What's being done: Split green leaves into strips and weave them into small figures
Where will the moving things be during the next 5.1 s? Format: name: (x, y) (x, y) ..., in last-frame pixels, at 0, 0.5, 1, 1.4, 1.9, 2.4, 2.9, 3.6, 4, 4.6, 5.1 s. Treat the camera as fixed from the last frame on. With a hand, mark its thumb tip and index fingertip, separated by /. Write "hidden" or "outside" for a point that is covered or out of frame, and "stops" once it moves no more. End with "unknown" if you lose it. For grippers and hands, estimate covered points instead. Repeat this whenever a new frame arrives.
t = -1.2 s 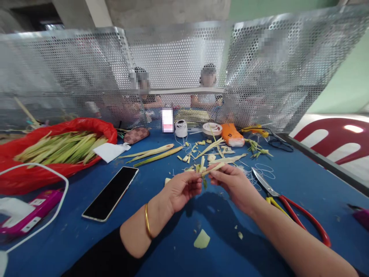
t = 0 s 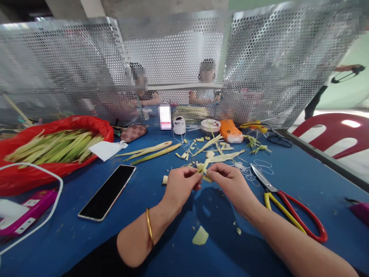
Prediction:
woven leaf cross figure: (203, 170) (203, 170) (204, 171) (204, 170) (203, 171) (202, 171) (204, 169) (207, 179) (213, 191) (215, 185) (216, 190)
left hand: (206, 173)/(204, 175) (207, 171)/(206, 173) (208, 174)/(208, 175) (206, 175)/(208, 174) (204, 177)/(208, 178) (203, 174)/(206, 175) (204, 176)/(208, 181) (203, 182)/(209, 188) (210, 193)/(208, 203) (215, 189)/(211, 179) (214, 194)/(218, 184)
right hand: (207, 171)/(209, 179) (207, 171)/(206, 177) (208, 172)/(209, 178) (208, 171)/(209, 179) (207, 172)/(208, 174) (208, 171)/(202, 170) (206, 172)/(205, 162) (206, 177)/(204, 179) (207, 173)/(209, 179) (209, 167)/(210, 176) (208, 168)/(211, 177)

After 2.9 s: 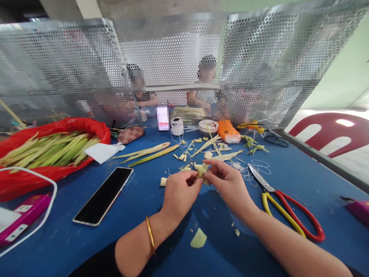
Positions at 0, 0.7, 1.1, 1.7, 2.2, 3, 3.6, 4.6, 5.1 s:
woven leaf cross figure: (201, 171) (205, 180) (211, 193) (213, 186) (214, 191) (199, 169) (197, 168) (199, 171) (203, 179)
left hand: (202, 178)/(205, 182) (200, 183)/(207, 190) (208, 195)/(206, 205) (213, 191)/(209, 180) (212, 196)/(216, 185) (204, 177)/(201, 170) (197, 171)/(197, 167) (198, 175)/(198, 170) (203, 182)/(203, 176)
right hand: (204, 173)/(203, 163) (204, 179)/(202, 181) (205, 174)/(207, 181) (207, 168)/(208, 177) (206, 169)/(209, 178) (210, 164)/(211, 168) (198, 177)/(200, 186) (204, 169)/(205, 175) (210, 167)/(209, 175)

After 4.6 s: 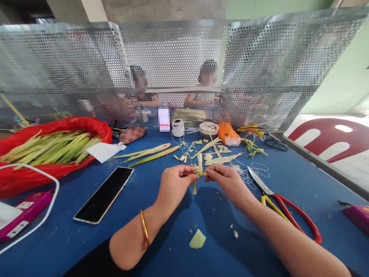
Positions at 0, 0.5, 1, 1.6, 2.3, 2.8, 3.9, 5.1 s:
woven leaf cross figure: (199, 172) (203, 180) (204, 180) (203, 180) (205, 181) (198, 169) (197, 170) (206, 189)
left hand: (199, 176)/(198, 171) (203, 184)/(203, 178) (201, 176)/(203, 180) (201, 174)/(197, 184) (206, 172)/(203, 182) (201, 174)/(197, 172) (200, 173)/(200, 172) (214, 195)/(212, 189)
right hand: (204, 171)/(205, 176) (210, 168)/(209, 177) (208, 168)/(210, 178) (206, 172)/(211, 184) (210, 164)/(210, 174) (199, 177)/(200, 185) (202, 174)/(204, 184) (210, 169)/(207, 167)

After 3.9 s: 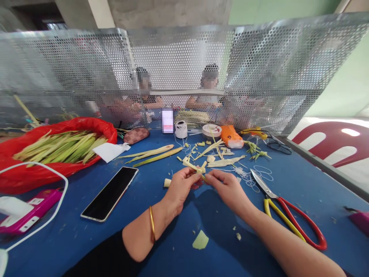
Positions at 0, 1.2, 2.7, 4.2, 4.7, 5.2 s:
woven leaf cross figure: (200, 171) (210, 190) (202, 172) (206, 194) (208, 197) (210, 186)
left hand: (204, 174)/(203, 173) (218, 196)/(215, 190) (210, 174)/(209, 170) (215, 190)/(212, 194) (215, 193)/(208, 203) (213, 180)/(213, 192)
right hand: (205, 175)/(207, 185) (213, 170)/(210, 168) (201, 185)/(206, 197) (209, 174)/(210, 181) (207, 178)/(210, 185) (214, 167)/(212, 170)

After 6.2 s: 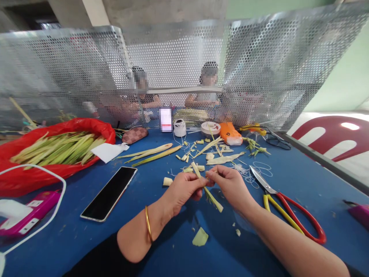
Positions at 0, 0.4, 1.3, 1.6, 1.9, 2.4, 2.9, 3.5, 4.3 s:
woven leaf cross figure: (205, 188) (196, 166) (195, 168) (195, 168) (205, 182) (174, 157) (157, 162) stops
long pale green leaf: (209, 146) (209, 146) (209, 146) (209, 146) (209, 146) (209, 146) (209, 146) (205, 141) (196, 177)
left hand: (210, 178)/(210, 188) (201, 166)/(203, 166) (201, 170)/(200, 165) (201, 169)/(198, 170) (211, 183)/(208, 185) (183, 167)/(182, 152) (163, 173)/(164, 168) (173, 170)/(175, 166) (197, 168)/(197, 174)
right hand: (205, 171)/(209, 181) (213, 163)/(212, 167) (200, 173)/(204, 181) (204, 173)/(207, 181) (206, 171)/(207, 176) (216, 161)/(213, 161) (217, 166)/(215, 169) (215, 140)/(211, 141) (199, 177)/(201, 187)

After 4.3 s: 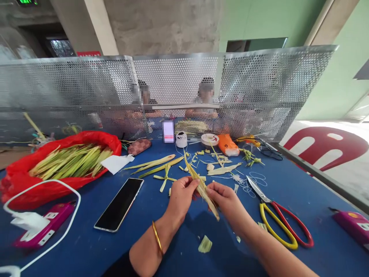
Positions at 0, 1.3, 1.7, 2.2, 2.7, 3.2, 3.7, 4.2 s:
long pale green leaf: (201, 188) (201, 184) (208, 191) (205, 186) (204, 183) (201, 182) (208, 188) (206, 188)
scissors with red and yellow handles: (273, 209) (273, 209) (273, 209) (271, 209) (262, 211) (250, 214) (230, 214) (229, 214)
left hand: (201, 179)/(201, 185) (192, 177)/(188, 174) (203, 189)/(202, 200) (200, 187)/(199, 197) (199, 186)/(200, 194) (196, 184)/(197, 191) (204, 190)/(206, 198) (203, 190)/(205, 197)
right hand: (204, 188)/(206, 197) (208, 192)/(212, 201) (215, 187)/(218, 194) (281, 223)/(278, 209) unknown

